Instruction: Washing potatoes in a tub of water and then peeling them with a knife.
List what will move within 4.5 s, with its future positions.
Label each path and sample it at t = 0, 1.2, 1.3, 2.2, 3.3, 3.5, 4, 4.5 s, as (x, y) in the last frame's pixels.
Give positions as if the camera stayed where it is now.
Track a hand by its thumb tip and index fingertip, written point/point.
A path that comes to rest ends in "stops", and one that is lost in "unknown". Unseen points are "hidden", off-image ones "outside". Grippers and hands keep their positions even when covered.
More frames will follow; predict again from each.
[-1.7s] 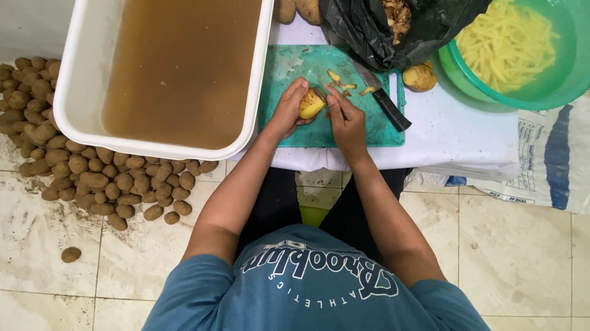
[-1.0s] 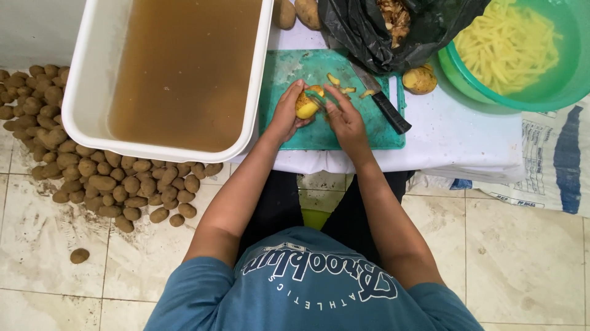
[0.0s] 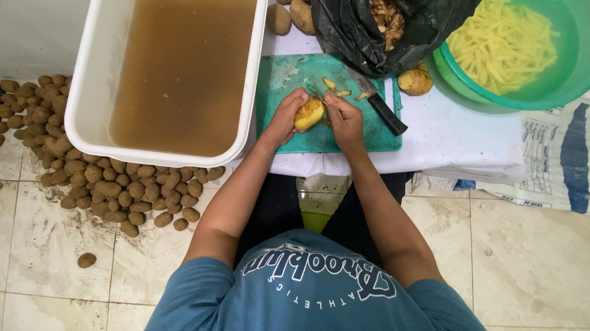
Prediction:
partly peeled potato: (309, 114) (308, 113) (309, 110) (306, 102) stops
green vegetable peeler: (322, 98) (330, 99) (331, 98) (332, 103) (327, 100) (324, 100) (329, 98) (305, 106)
left hand: (305, 95)/(307, 102) (303, 94)/(308, 104) (301, 92)/(313, 101) (299, 92)/(304, 91) (292, 84)/(298, 83) (292, 83)/(298, 83) (292, 84)/(299, 86) (293, 82)/(308, 85)
right hand: (332, 100)/(324, 94) (341, 100)/(329, 93) (344, 100)/(331, 91) (320, 109)/(322, 108) (317, 112)/(333, 103) (334, 100)/(333, 105) (318, 111)/(331, 106) (312, 110)/(314, 120)

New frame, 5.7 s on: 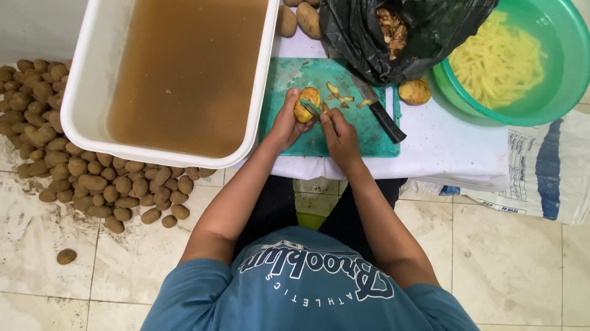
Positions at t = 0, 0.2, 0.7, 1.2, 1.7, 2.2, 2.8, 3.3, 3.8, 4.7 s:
partly peeled potato: (307, 104) (309, 105) (310, 106) (311, 110) (311, 110) (309, 113) (314, 119) (309, 111) (305, 105) (309, 120)
green vegetable peeler: (313, 109) (312, 110) (316, 105) (321, 102) (320, 103) (322, 106) (326, 101) (331, 97) (327, 100) (317, 117)
left hand: (294, 89)/(306, 90) (298, 88)/(305, 95) (301, 90)/(307, 95) (303, 90)/(306, 96) (305, 91)/(307, 97) (306, 93)/(308, 95) (309, 101)/(314, 106) (301, 95)/(314, 94) (296, 88)/(307, 93) (305, 98)/(313, 109)
right hand: (324, 114)/(322, 128) (324, 112)/(321, 128) (331, 106)/(322, 124) (333, 105)/(325, 124) (333, 104)/(327, 125) (332, 109)/(330, 106) (339, 109)/(331, 98) (345, 105)/(335, 96) (334, 106)/(333, 105) (330, 120)/(321, 109)

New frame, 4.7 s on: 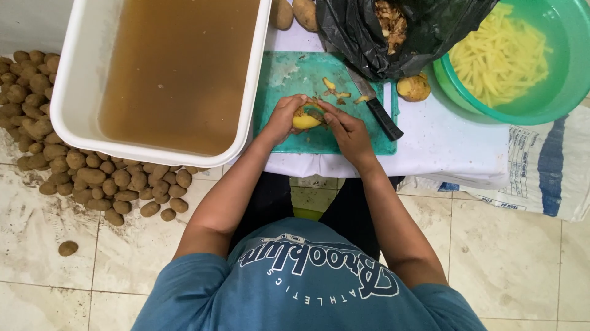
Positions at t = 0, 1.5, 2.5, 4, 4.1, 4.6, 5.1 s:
partly peeled potato: (308, 117) (309, 126) (303, 124) (313, 107) (313, 106) (312, 104) (312, 99)
green vegetable peeler: (316, 113) (317, 112) (315, 113) (348, 97) (347, 97) (338, 99) (322, 100)
left hand: (304, 94)/(312, 105) (305, 107)/(302, 119) (302, 102)/(300, 114) (316, 113)/(315, 90) (316, 114)/(315, 90) (307, 97)/(308, 86) (301, 94)/(309, 83)
right hand: (328, 116)/(320, 105) (331, 113)/(320, 109) (327, 116)/(317, 108) (346, 105)/(339, 101) (350, 104)/(339, 99) (345, 110)/(346, 89) (335, 108)/(330, 91)

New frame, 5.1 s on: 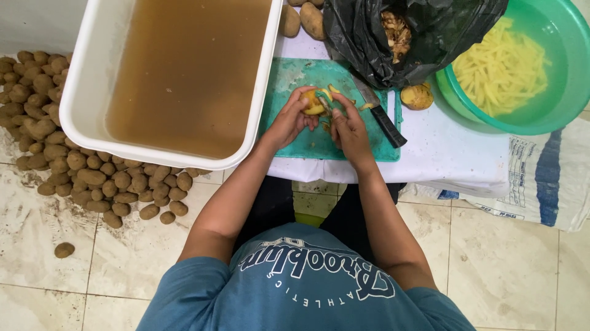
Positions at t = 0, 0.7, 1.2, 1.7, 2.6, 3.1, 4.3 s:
partly peeled potato: (315, 101) (313, 104) (302, 106) (304, 103) stops
green vegetable peeler: (325, 102) (330, 106) (310, 111) (308, 109) (308, 111) (305, 114) (308, 109)
left hand: (304, 96)/(313, 86) (302, 94)/(313, 90) (289, 86)/(299, 92) (284, 85)/(302, 90) (287, 84)/(299, 89) (288, 84)/(305, 89) (293, 84)/(312, 88)
right hand: (339, 111)/(333, 94) (340, 111)/(331, 101) (322, 122)/(315, 126) (320, 116)/(314, 124) (320, 118)/(315, 126) (315, 118)/(311, 129) (318, 112)/(315, 128)

